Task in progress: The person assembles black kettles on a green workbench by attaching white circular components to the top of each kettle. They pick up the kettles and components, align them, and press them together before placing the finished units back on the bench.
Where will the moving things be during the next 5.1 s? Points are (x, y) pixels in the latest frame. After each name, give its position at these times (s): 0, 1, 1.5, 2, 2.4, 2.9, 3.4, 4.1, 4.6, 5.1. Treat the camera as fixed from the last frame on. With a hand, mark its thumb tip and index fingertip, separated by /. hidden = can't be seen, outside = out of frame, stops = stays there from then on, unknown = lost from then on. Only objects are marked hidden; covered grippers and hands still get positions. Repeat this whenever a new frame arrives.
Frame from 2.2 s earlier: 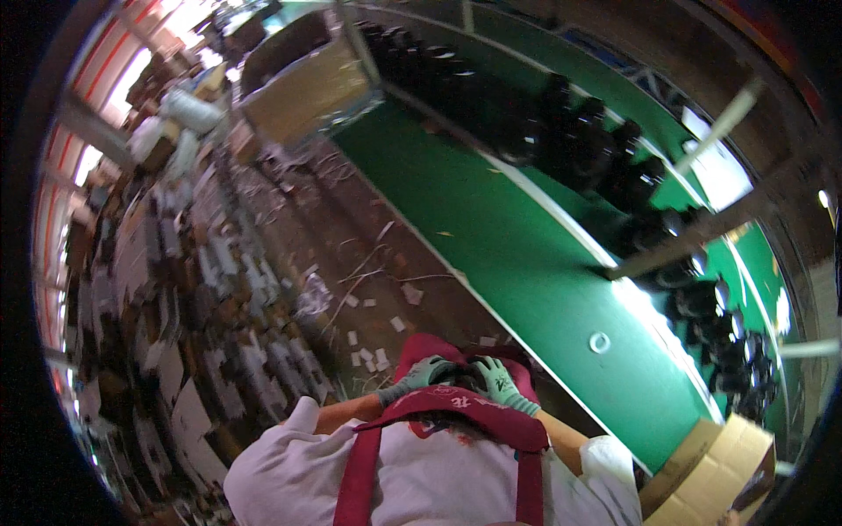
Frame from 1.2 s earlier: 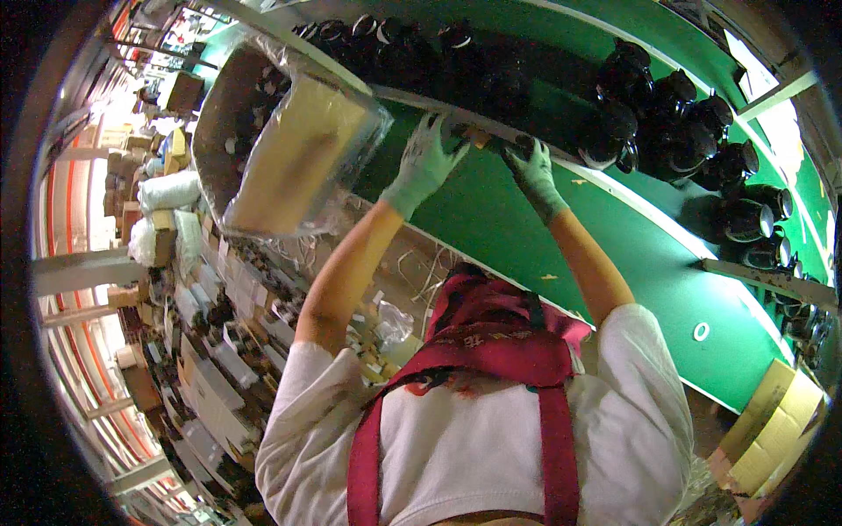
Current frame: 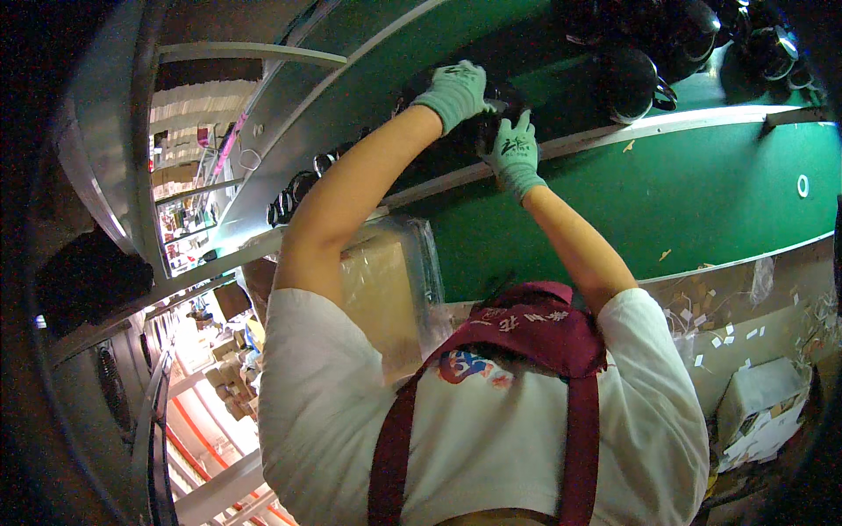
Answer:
black kettle: (495, 116) (500, 116) (557, 49) stops
black kettle: hidden hidden (443, 132) (457, 127) (472, 115) (474, 117) (476, 117) (483, 97) (496, 81) (496, 81)
black kettle: hidden hidden hidden hidden hidden hidden hidden (403, 157) (403, 157) (446, 138)
black and white round lid: hidden hidden (419, 106) (413, 103) (456, 101) (461, 105) (463, 103) (469, 84) (486, 65) (486, 65)
black and white round lid: hidden hidden hidden hidden hidden hidden hidden hidden (373, 138) (398, 124)
left hand: (490, 105)/(484, 69) (467, 124)/(513, 85) (433, 130)/(409, 86) (430, 107)/(415, 89) (470, 124)/(447, 78) (464, 126)/(449, 75) (470, 106)/(446, 76) (435, 120)/(429, 70) (392, 151)/(370, 129) (397, 127)/(385, 112)
right hand: (479, 146)/(507, 123) (517, 145)/(516, 123) (541, 93)/(565, 68) (468, 147)/(478, 126) (475, 145)/(482, 125) (476, 146)/(484, 126) (478, 148)/(485, 123) (504, 128)/(502, 103) (439, 170)/(449, 130) (454, 160)/(454, 127)

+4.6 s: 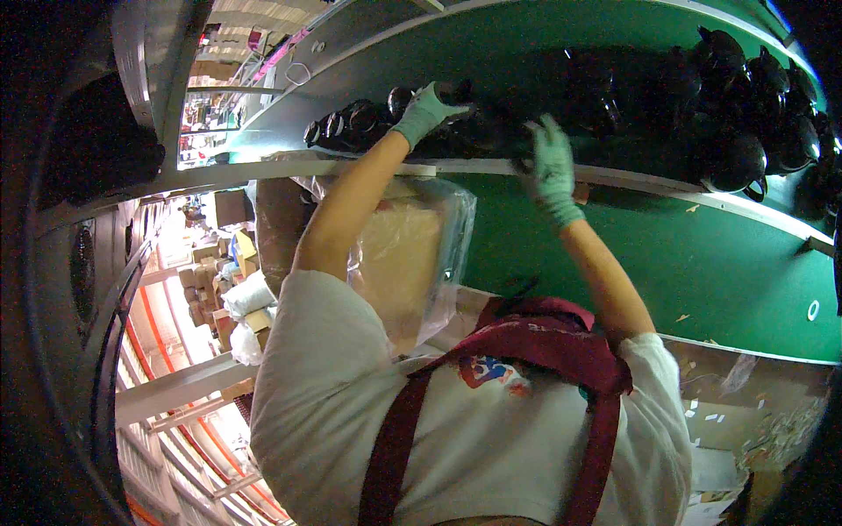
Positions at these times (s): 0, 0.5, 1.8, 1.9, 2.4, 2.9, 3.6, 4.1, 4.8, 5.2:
plastic-lined cardboard box of lids: (379, 256) (379, 256) (379, 256) (379, 256) (379, 256) (379, 256) (312, 245) (312, 241) (315, 233) (315, 233)
black kettle: (476, 129) (527, 124) (525, 115) (519, 115) (510, 115) (576, 121) (567, 99) (567, 99) (567, 99) hidden
black kettle: hidden hidden hidden hidden hidden (429, 107) (429, 107) (429, 107) (499, 128) (470, 132)
black and white round lid: (451, 95) (485, 91) (522, 89) (517, 95) (510, 100) hidden hidden hidden hidden hidden
left hand: (468, 116)/(450, 85) (485, 95)/(475, 74) (533, 98)/(524, 69) (531, 90)/(507, 59) (493, 138)/(511, 87) (542, 163)/(523, 109) (432, 264)/(422, 246) (387, 249)/(386, 235) (487, 129)/(485, 85) (468, 134)/(470, 91)
right hand: (513, 154)/(539, 119) (527, 149)/(539, 118) (533, 148)/(538, 126) (533, 150)/(535, 131) (529, 153)/(531, 127) (554, 126)/(561, 108) (408, 226)/(414, 217) (423, 174)/(433, 162) (510, 131)/(523, 107) (483, 144)/(501, 125)

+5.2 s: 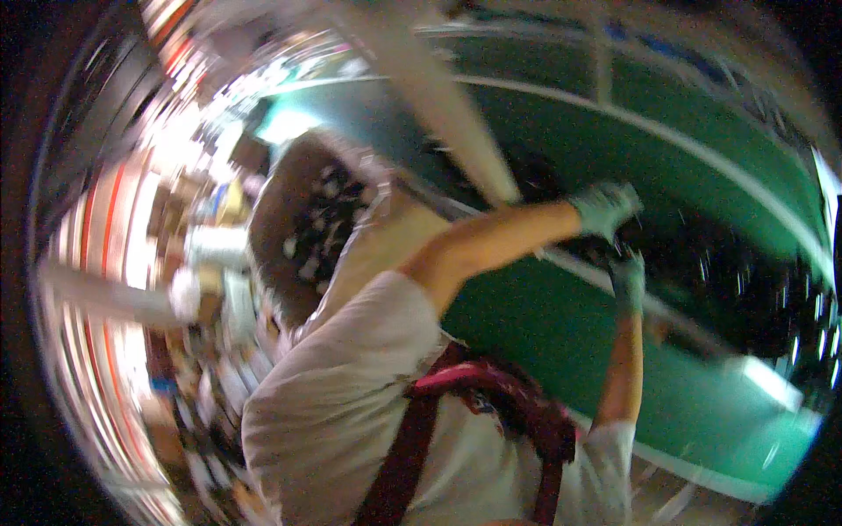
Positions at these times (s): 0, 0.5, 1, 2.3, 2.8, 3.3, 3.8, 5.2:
black kettle: (608, 239) (617, 233) (617, 231) (608, 242) (649, 216) (648, 225) stops
black kettle: hidden (569, 188) (569, 188) (569, 188) (569, 188) (579, 202) (610, 221) (600, 219)
black and white round lid: (624, 221) (621, 219) (621, 215) (619, 226) (654, 201) stops
black and white round lid: hidden hidden hidden hidden (547, 167) (575, 168) (596, 195) (591, 188)
left hand: (617, 244)/(638, 208) (603, 238)/(635, 201) (608, 237)/(628, 189) (596, 242)/(634, 217) (568, 180)/(561, 133) (584, 190)/(569, 136) (586, 215)/(602, 164) (594, 210)/(597, 161)
right hand: (603, 253)/(620, 243) (594, 247)/(614, 242) (594, 251)/(613, 245) (601, 266)/(621, 249) (637, 237)/(659, 234) (558, 221)/(578, 211) (576, 238)/(597, 225) (579, 238)/(597, 228)

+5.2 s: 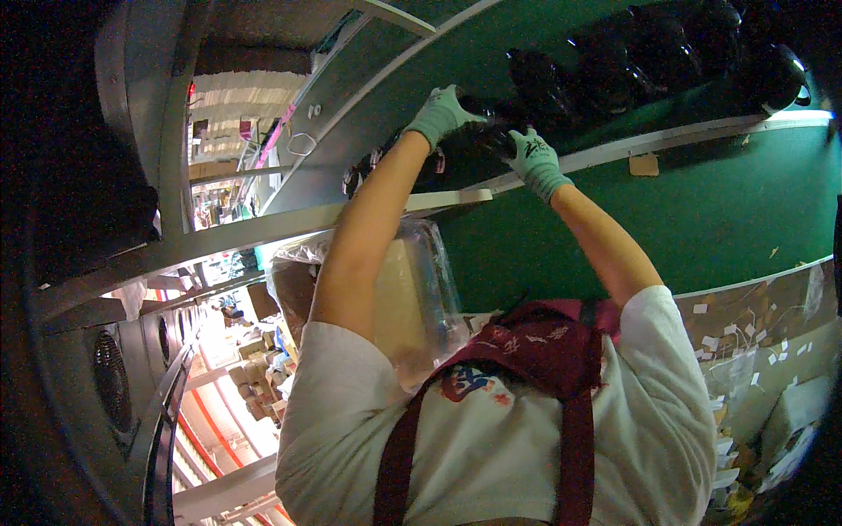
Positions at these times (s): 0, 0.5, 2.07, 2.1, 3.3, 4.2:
black kettle: hidden hidden hidden hidden (414, 153) (423, 174)
black and white round lid: (474, 109) (480, 108) (490, 116) (490, 116) hidden hidden
black and white round lid: hidden hidden hidden hidden (302, 313) (400, 159)
left hand: (490, 124)/(460, 84) (487, 114)/(472, 78) (511, 260)/(488, 228) (490, 286)/(463, 257) (345, 312)/(312, 298) (403, 176)/(390, 132)
right hand: (504, 156)/(514, 132) (506, 153)/(514, 129) (549, 159)/(549, 141) (546, 175)/(549, 152) (431, 174)/(450, 143) (442, 186)/(448, 153)

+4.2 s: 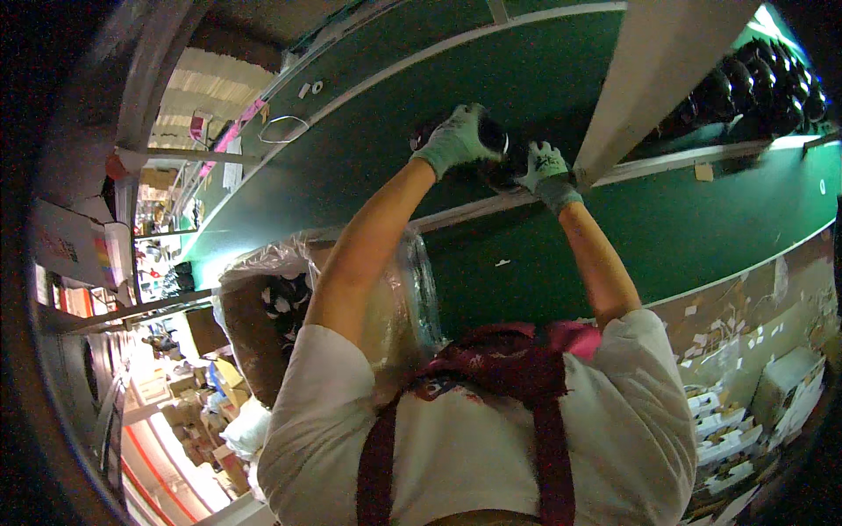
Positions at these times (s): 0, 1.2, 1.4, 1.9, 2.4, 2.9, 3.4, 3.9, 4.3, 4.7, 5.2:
black kettle: (507, 160) (499, 160) (503, 152) (510, 163) (515, 142) (530, 126) stops
black kettle: (432, 138) (432, 138) (432, 138) (432, 138) (432, 138) (462, 161) (465, 161) (464, 161) (474, 165) (472, 175) (486, 166)
black and white round lid: (491, 135) (492, 137) (496, 134) (509, 142) (511, 126) (526, 106) (526, 106) (526, 106) hidden hidden hidden
black and white round lid: (424, 135) (424, 135) (424, 135) (424, 135) (436, 144) (449, 154) (453, 150) (452, 146) hidden hidden hidden
left hand: (492, 156)/(474, 104) (496, 141)/(493, 109) (491, 157)/(497, 114) (478, 166)/(516, 139) (479, 150)/(484, 94) (440, 178)/(457, 128) (458, 178)/(447, 127) (453, 166)/(444, 121) (482, 144)/(462, 117) (463, 166)/(457, 125) (474, 145)/(481, 124)
right hand: (516, 180)/(526, 144) (501, 186)/(512, 155) (504, 188)/(515, 156) (519, 187)/(521, 154) (520, 176)/(533, 155) (470, 182)/(487, 140) (473, 187)/(484, 144) (474, 186)/(483, 142) (476, 184)/(487, 143) (485, 181)/(490, 142) (511, 168)/(511, 133)

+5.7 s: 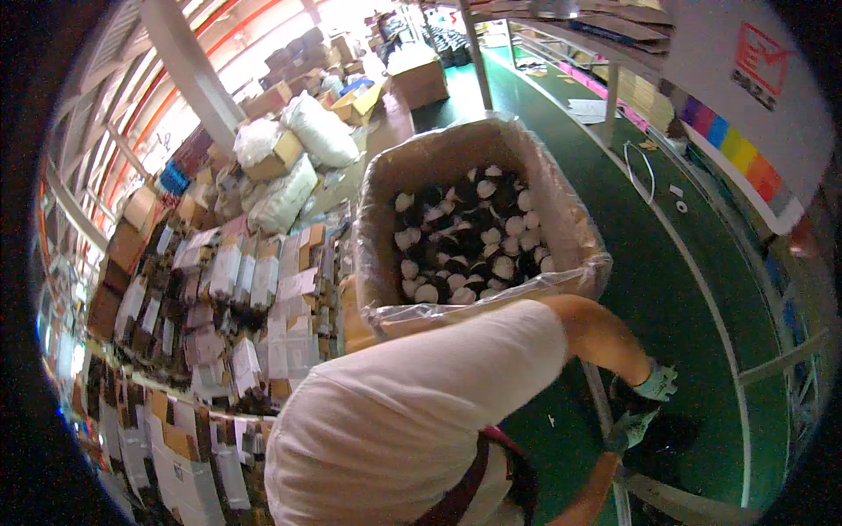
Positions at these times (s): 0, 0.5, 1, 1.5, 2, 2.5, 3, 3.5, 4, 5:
plastic-lined cardboard box of lids: (474, 230) (477, 245) (511, 258) (475, 250) (383, 255) (325, 215) (318, 168) (316, 121) (340, 89) (390, 61)
left hand: (627, 367)/(647, 358) (389, 244)/(384, 230) (391, 261)/(393, 263) (360, 245)/(367, 238) (303, 222)/(310, 223) (261, 225)/(264, 224) (266, 197)/(266, 198) (278, 149)/(275, 151) (307, 110)/(305, 112) (367, 55)/(363, 53)
right hand: (624, 407)/(655, 407) (632, 312)/(664, 302) (599, 233)/(612, 223) (537, 218)/(547, 219) (412, 234)/(424, 222) (309, 193)/(333, 177) (323, 131)/(329, 126) (332, 89)/(332, 86) (355, 64)/(355, 61) (390, 56)/(392, 54)

